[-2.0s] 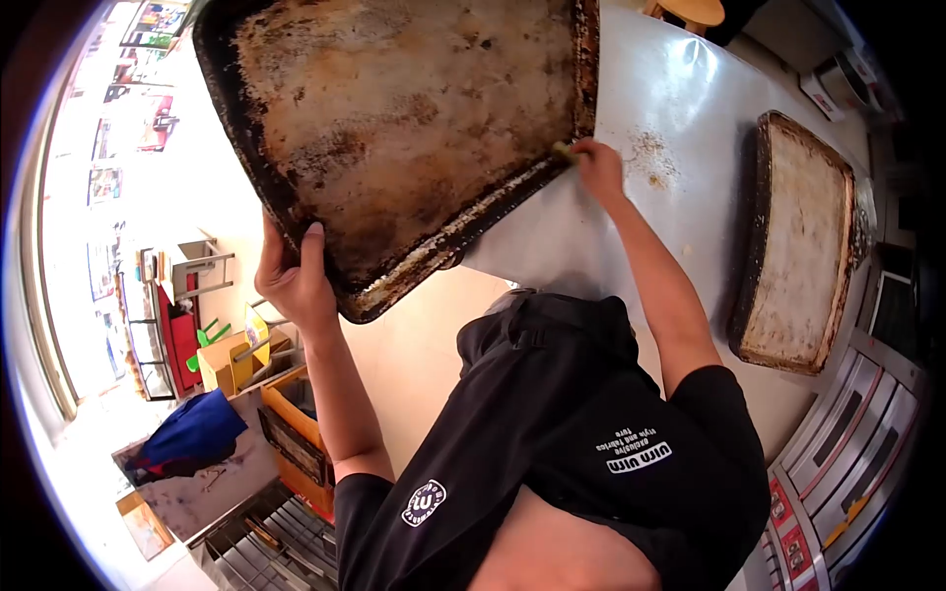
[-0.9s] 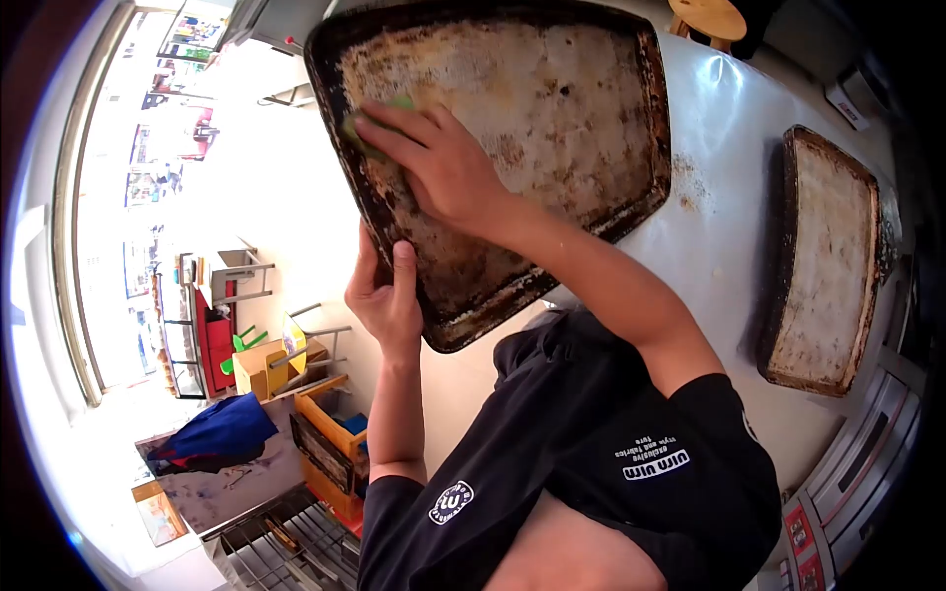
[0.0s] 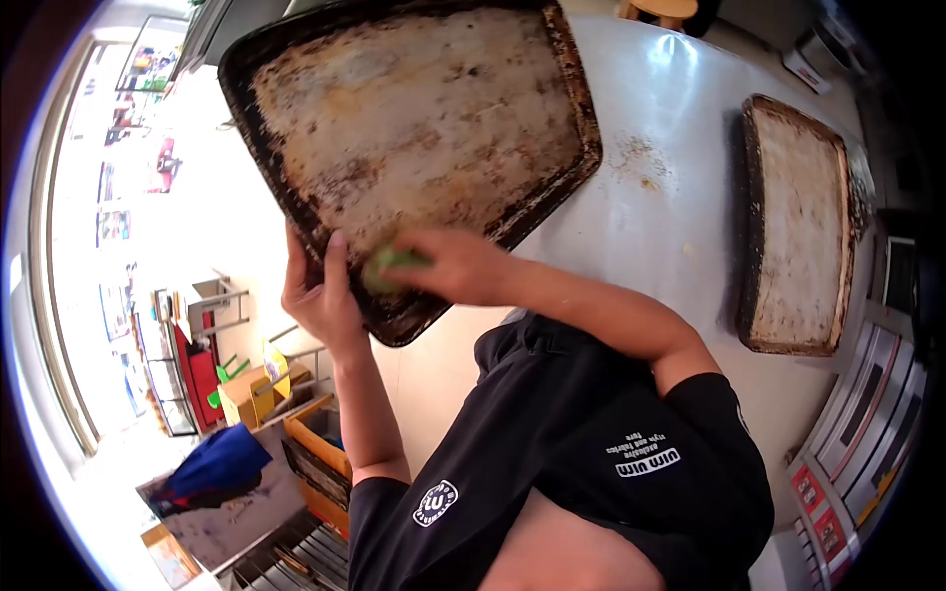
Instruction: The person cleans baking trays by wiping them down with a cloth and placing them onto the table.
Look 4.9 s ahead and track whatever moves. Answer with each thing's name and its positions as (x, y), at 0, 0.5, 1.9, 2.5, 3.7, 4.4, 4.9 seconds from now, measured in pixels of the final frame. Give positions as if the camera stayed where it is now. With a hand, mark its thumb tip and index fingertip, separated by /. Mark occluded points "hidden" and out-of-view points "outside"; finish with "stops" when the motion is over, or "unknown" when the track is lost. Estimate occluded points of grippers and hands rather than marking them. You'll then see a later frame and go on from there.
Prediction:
stained metal baking tray: (414, 140) (404, 130) (422, 123) (428, 126) (413, 130) stops
green cloth: (389, 267) (433, 181) (457, 114) (569, 100) (574, 162) (566, 135) (589, 215)
left hand: (335, 235)/(300, 211) (326, 238)/(296, 218) (350, 305)/(317, 271) (349, 304)/(311, 271) (344, 303)/(315, 277) (336, 299)/(308, 272) (339, 306)/(304, 278)
right hand: (425, 262)/(403, 246) (460, 198)/(435, 177) (491, 117)/(481, 96) (552, 117)/(554, 99) (575, 143)/(576, 142) (569, 135)/(569, 125) (597, 204)/(613, 173)

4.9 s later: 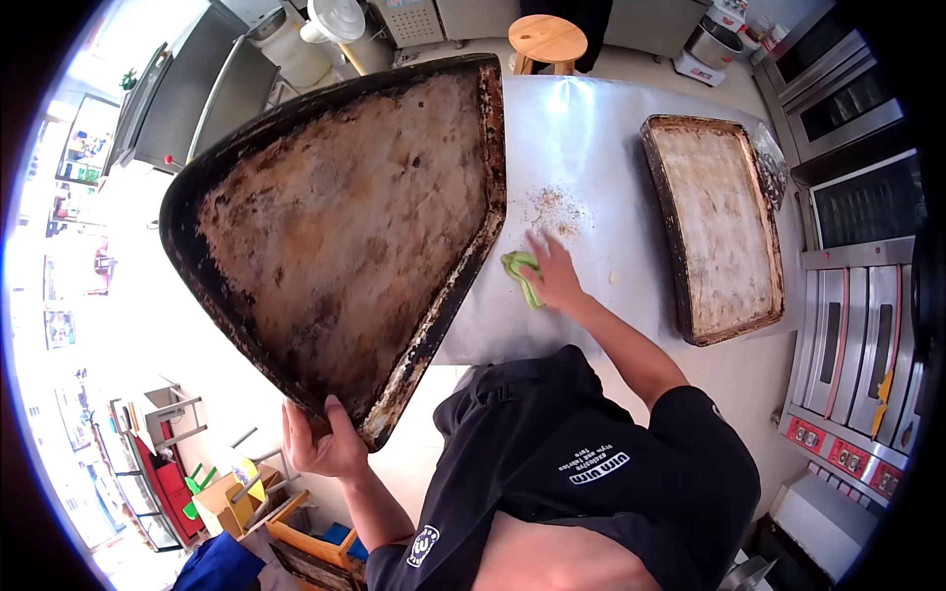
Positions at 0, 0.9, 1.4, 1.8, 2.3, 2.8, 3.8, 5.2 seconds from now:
stained metal baking tray: (362, 229) (298, 206) (377, 203) (513, 203) (718, 225) (714, 205) stops
stained metal baking tray: hidden hidden hidden (247, 241) (247, 241) (247, 241) (271, 249) (219, 217)
green cloth: (522, 275) (450, 272) (450, 272) (450, 272) (450, 272) (450, 272) (461, 265) (215, 286)
left hand: (325, 403)/(289, 383) (307, 423)/(214, 421) (239, 367)/(221, 330) (171, 268)/(206, 228) (251, 264)/(298, 252) (268, 308)/(295, 301) (282, 365)/(285, 372) (178, 345)/(149, 319)
right hand: (527, 263)/(536, 232) (427, 179)/(457, 162) (513, 253)/(490, 260) (574, 356)/(555, 333) (690, 319)/(678, 302) (609, 213)/(573, 220) (469, 266)/(470, 253) (255, 318)/(230, 287)

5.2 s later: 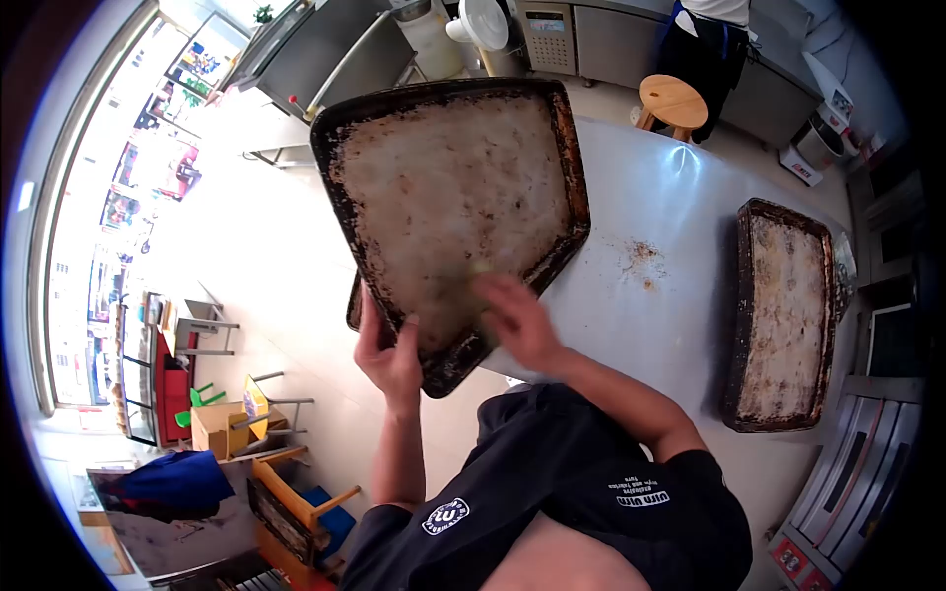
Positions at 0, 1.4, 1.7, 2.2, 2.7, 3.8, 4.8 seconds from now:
stained metal baking tray: (451, 214) (483, 217) (472, 217) (480, 208) (473, 218) (478, 212) (486, 233)
green cloth: (476, 284) (439, 323) (537, 293) (447, 341) (497, 251) (599, 268) (542, 209)
left hand: (410, 321)/(371, 285) (417, 316)/(386, 285) (406, 318)/(379, 288) (415, 297)/(381, 259) (413, 279)/(380, 247) (415, 301)/(379, 266) (423, 346)/(392, 305)
right hand: (491, 318)/(483, 288) (443, 368)/(419, 346) (555, 303)/(538, 293) (476, 357)/(457, 351) (508, 283)/(489, 265) (594, 276)/(585, 256) (535, 252)/(530, 231)

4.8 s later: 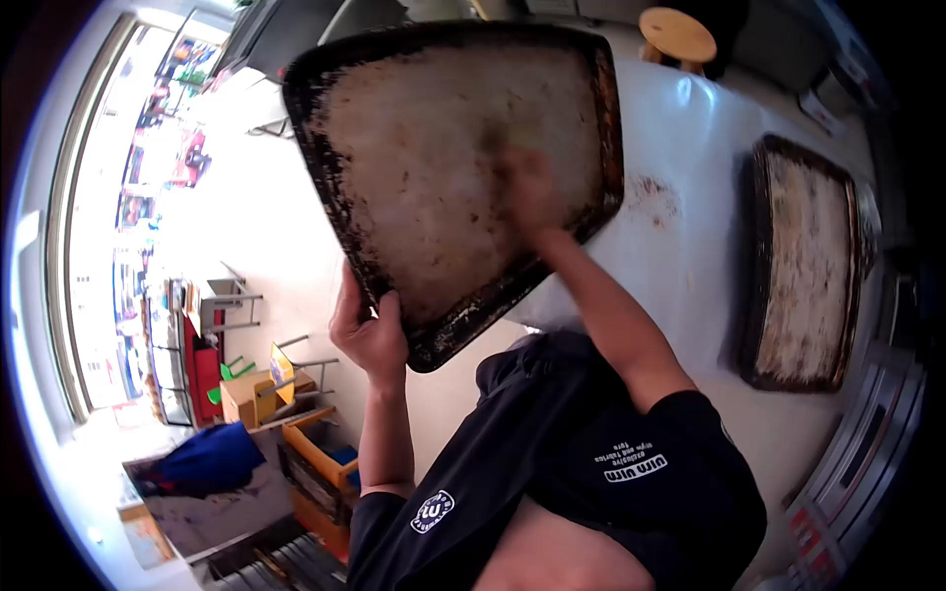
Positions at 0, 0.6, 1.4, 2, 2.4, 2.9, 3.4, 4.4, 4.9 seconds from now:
stained metal baking tray: (458, 174) (459, 171) (479, 160) (485, 166) (487, 171) (480, 168) (472, 172) (488, 156) (483, 156)
green cloth: (513, 143) (363, 188) (412, 203) (470, 122) (482, 82) (628, 49) (624, 168) (571, 241) (630, 232)
left hand: (386, 294)/(351, 256) (387, 285)/(350, 248) (397, 305)/(363, 269) (400, 309)/(364, 268) (402, 308)/(366, 269) (400, 325)/(373, 290) (389, 314)/(359, 285) (385, 300)/(356, 265) (392, 310)/(360, 275)
right hand: (514, 190)/(507, 169) (392, 227)/(353, 216) (472, 210)/(437, 186) (495, 167)/(474, 136) (507, 145)/(481, 114) (628, 89)/(628, 66) (625, 182)/(623, 168) (579, 250)/(569, 247) (626, 256)/(624, 241)

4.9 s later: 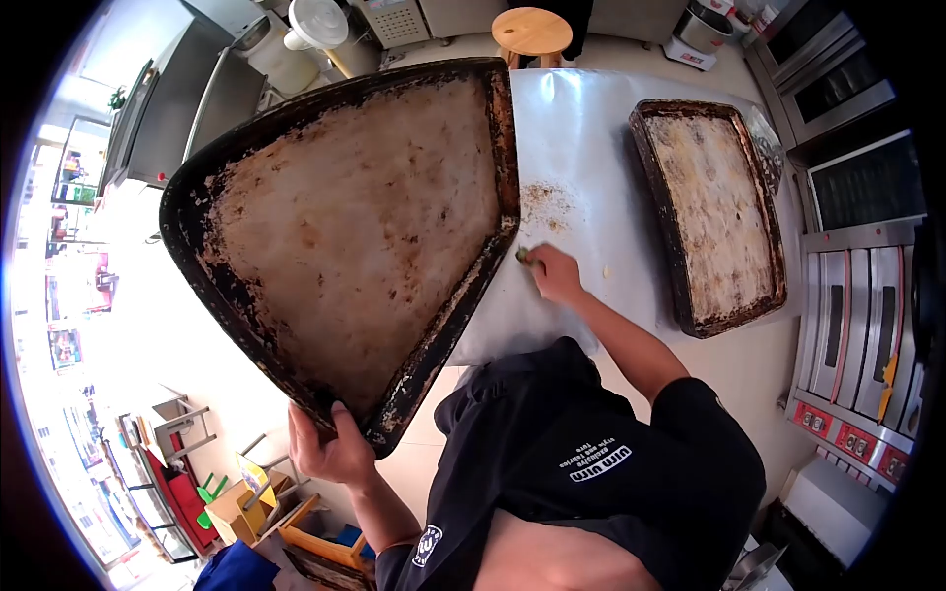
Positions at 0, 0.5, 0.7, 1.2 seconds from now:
stained metal baking tray: (362, 233) (403, 182) (351, 204) (291, 224)
green cloth: (525, 256) (562, 283) stops
left hand: (329, 408)/(288, 387) (391, 430)/(341, 418) (368, 434)/(310, 434) (290, 441)/(221, 420)
right hand: (532, 269)/(526, 254) (482, 151)/(498, 143) (495, 152)/(513, 143) (482, 197)/(460, 213)

